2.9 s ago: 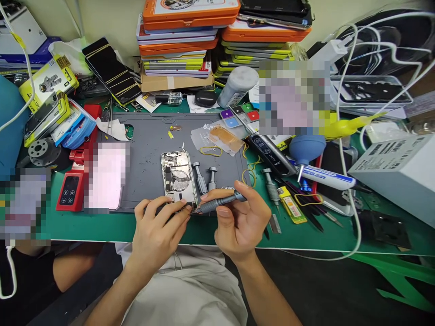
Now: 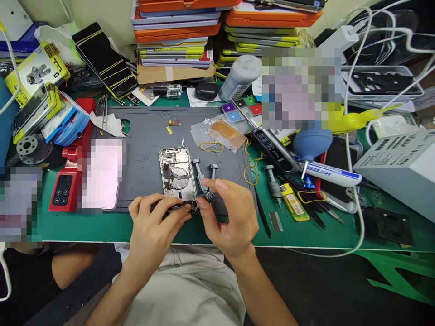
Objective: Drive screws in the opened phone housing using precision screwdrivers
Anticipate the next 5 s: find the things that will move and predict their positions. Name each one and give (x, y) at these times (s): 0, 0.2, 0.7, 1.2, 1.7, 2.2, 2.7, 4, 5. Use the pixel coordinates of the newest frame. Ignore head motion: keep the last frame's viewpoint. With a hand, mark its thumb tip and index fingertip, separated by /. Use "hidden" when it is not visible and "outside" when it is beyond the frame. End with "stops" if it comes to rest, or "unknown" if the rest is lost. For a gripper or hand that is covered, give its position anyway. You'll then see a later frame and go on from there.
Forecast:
grey precision screwdriver: (209, 197) (220, 215) (222, 205) (219, 204) (220, 204) (219, 203) (221, 201) (221, 200) (201, 205)
right hand: (203, 199)/(215, 184) (211, 214)/(238, 200) (211, 210)/(236, 189) (209, 209)/(233, 189) (210, 208)/(236, 187) (209, 207)/(234, 186) (213, 207)/(236, 184) (216, 205)/(237, 183) (194, 207)/(206, 192)

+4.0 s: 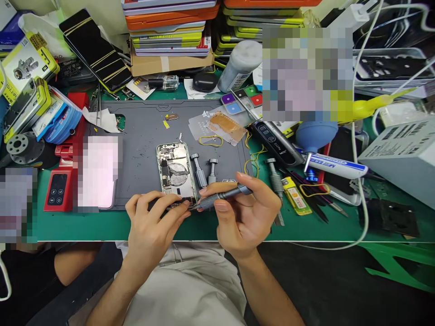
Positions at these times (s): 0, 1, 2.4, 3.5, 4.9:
grey precision screwdriver: (220, 197) (198, 203) (181, 198) (186, 203) (206, 200)
left hand: (183, 208)/(187, 204) (182, 208)/(186, 206) (183, 211)/(186, 208) (183, 213)/(180, 218) (178, 219)/(182, 216)
right hand: (214, 202)/(236, 178) (192, 205)/(203, 190) (192, 199)/(179, 188) (181, 199)/(173, 189) (197, 204)/(221, 174)

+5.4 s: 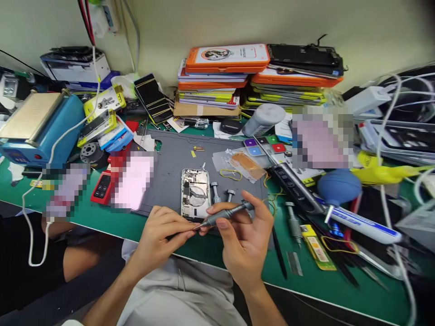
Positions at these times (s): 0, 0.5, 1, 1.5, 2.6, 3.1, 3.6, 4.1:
grey precision screwdriver: (223, 216) (224, 214) (225, 214) (222, 214) (218, 213) (218, 213) (236, 225) (223, 227)
left hand: (196, 232)/(202, 229) (195, 231)/(202, 229) (196, 233)/(201, 234) (196, 235)/(202, 234) (195, 234)/(201, 236) (195, 235)/(200, 236) (184, 214)/(192, 212) (188, 216)/(195, 214)
right hand: (220, 217)/(241, 196) (221, 217)/(241, 195) (221, 217)/(239, 195) (220, 218)/(236, 195) (218, 214)/(230, 190) (218, 214)/(229, 190) (223, 225)/(249, 215) (213, 227)/(228, 217)

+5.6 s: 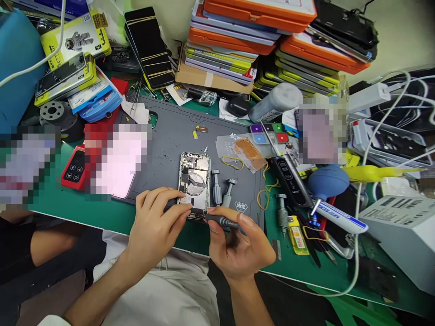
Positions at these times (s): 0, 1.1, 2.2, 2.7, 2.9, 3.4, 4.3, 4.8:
grey precision screwdriver: (224, 222) (219, 223) (213, 220) (216, 221) (216, 220) (223, 219) (243, 216) (236, 214)
left hand: (182, 209)/(191, 207) (178, 208)/(184, 215) (168, 210)/(166, 230) (185, 223)/(179, 235) (195, 229)/(188, 234) (192, 223)/(198, 220) (191, 229)/(204, 226) (194, 232)/(205, 230)
right hand: (210, 218)/(236, 213) (229, 227)/(234, 218) (221, 216)/(223, 213) (216, 218)/(228, 212) (216, 217)/(229, 212) (208, 211)/(235, 205) (238, 219)/(271, 196) (231, 216)/(256, 189)

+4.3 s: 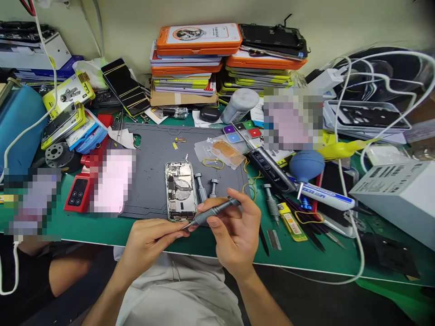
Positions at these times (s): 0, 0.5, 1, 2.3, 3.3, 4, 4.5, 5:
grey precision screwdriver: (212, 213) (208, 212) (207, 211) (241, 215) (219, 220) stops
left hand: (182, 233)/(192, 228) (183, 235)/(193, 232) (184, 236)/(193, 233) (177, 226)/(186, 216) (174, 221)/(185, 220) stops
right hand: (211, 217)/(227, 192) (207, 215)/(218, 189) (207, 214)/(215, 188) (237, 218)/(263, 196) (214, 222)/(226, 210) (214, 222)/(227, 212) stops

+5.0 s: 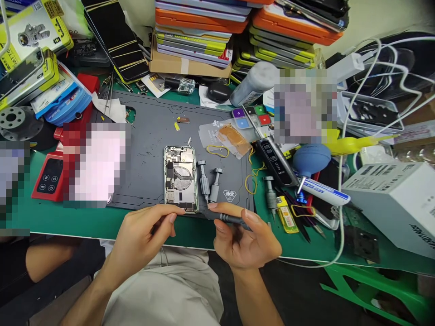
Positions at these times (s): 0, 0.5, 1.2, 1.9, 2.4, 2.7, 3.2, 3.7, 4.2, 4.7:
grey precision screwdriver: (226, 218) (220, 220) (221, 217) (221, 218) (238, 211) (208, 208) (203, 204) (189, 209) (198, 209) (204, 209)
left hand: (172, 215)/(182, 214) (171, 214)/(182, 214) (165, 214)/(179, 213) (158, 212)/(170, 208) (161, 203)/(172, 195) (161, 205)/(174, 198) (163, 206)/(174, 199) (161, 207)/(174, 200) (173, 211)/(175, 204) (173, 209)/(173, 211)
right hand: (215, 217)/(245, 214) (223, 228)/(237, 222) (232, 229)/(241, 217) (223, 219)/(230, 212) (213, 208)/(252, 196) (196, 209)/(218, 193) (196, 207)/(211, 192) (194, 214)/(188, 201) (180, 211)/(198, 200) (192, 210)/(212, 196)

